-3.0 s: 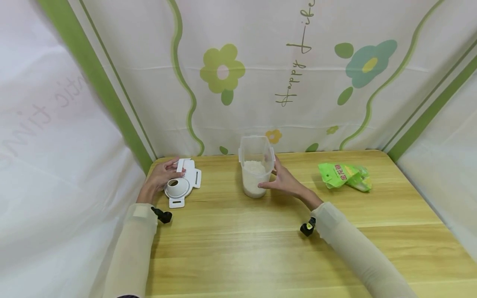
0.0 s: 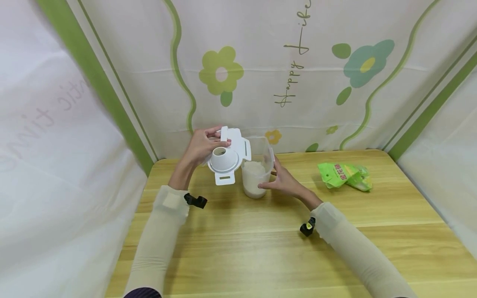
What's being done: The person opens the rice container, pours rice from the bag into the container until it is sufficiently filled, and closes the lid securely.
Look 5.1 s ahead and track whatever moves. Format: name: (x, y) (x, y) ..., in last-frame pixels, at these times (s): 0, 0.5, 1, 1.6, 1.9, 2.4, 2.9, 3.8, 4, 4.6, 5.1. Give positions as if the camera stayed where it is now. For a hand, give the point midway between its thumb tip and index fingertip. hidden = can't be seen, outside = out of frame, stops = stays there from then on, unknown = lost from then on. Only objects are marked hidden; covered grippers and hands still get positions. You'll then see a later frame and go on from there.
white plastic lid with spout: (229, 153) (242, 153) (252, 153) (258, 155) stops
left hand: (225, 135) (240, 136) (249, 136) (255, 138) (257, 138) (257, 138) (253, 136) (241, 142) (240, 146) (243, 153) (244, 153)
right hand: (263, 167) (263, 167) (263, 167) (261, 169) (262, 170) (261, 170) (263, 170) (277, 159) (275, 156) stops

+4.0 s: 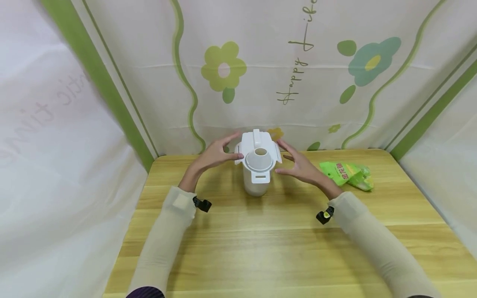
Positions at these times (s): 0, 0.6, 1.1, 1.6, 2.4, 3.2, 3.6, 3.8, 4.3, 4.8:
left hand: (242, 144) (244, 151) (245, 151) (246, 152) (247, 152) (246, 152) (246, 151) (246, 151) (252, 151) (259, 154)
right hand: (277, 155) (273, 154) (275, 153) (278, 152) (276, 156) (275, 156) (275, 156) (277, 150) (271, 135) (257, 132)

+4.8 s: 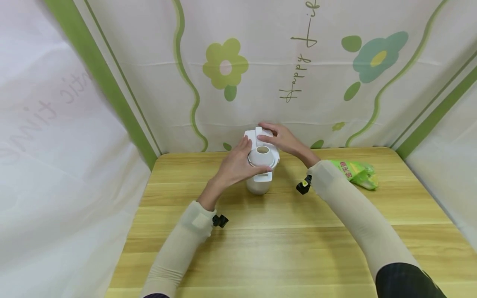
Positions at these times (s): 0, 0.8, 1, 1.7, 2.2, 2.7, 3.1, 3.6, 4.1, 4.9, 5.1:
translucent rice container: (259, 185) (258, 184) (258, 182) (257, 173) stops
left hand: (261, 153) (260, 153) (259, 153) (245, 150) (239, 147) (240, 145) (245, 147) stops
right hand: (259, 130) (259, 132) (262, 132) (271, 140) (277, 144) (280, 142) (279, 144) (279, 145) (287, 147) stops

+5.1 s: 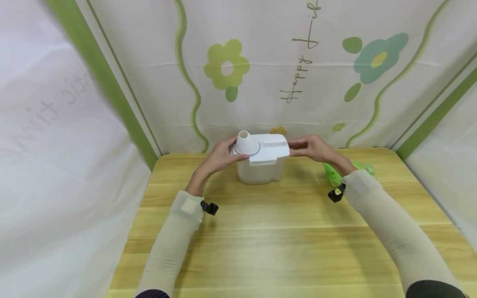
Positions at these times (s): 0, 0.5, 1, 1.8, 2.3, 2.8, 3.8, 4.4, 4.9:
translucent rice container: (260, 171) (260, 171) (260, 171) (261, 171) (261, 170) (261, 171) (265, 174) stops
left hand: (245, 147) (245, 147) (244, 145) (247, 144) (245, 142) (243, 141) (253, 146) (258, 150) (254, 147)
right hand: (288, 149) (288, 149) (289, 145) (277, 146) (279, 148) (280, 154) (283, 151) (279, 155) (275, 157)

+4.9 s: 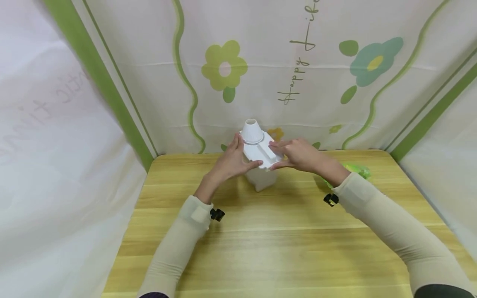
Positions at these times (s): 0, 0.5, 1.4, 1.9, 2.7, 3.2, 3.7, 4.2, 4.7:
right hand: (272, 158) (265, 161) (262, 162) (263, 160) (276, 148) (276, 146) (275, 146) stops

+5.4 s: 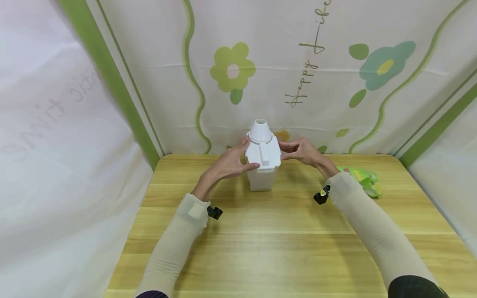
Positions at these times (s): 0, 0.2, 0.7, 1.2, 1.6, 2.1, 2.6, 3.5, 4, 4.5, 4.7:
right hand: (280, 151) (279, 151) (278, 152) (278, 152) (278, 151) (279, 144) (271, 132) (264, 133) (268, 135) (275, 140) (277, 143)

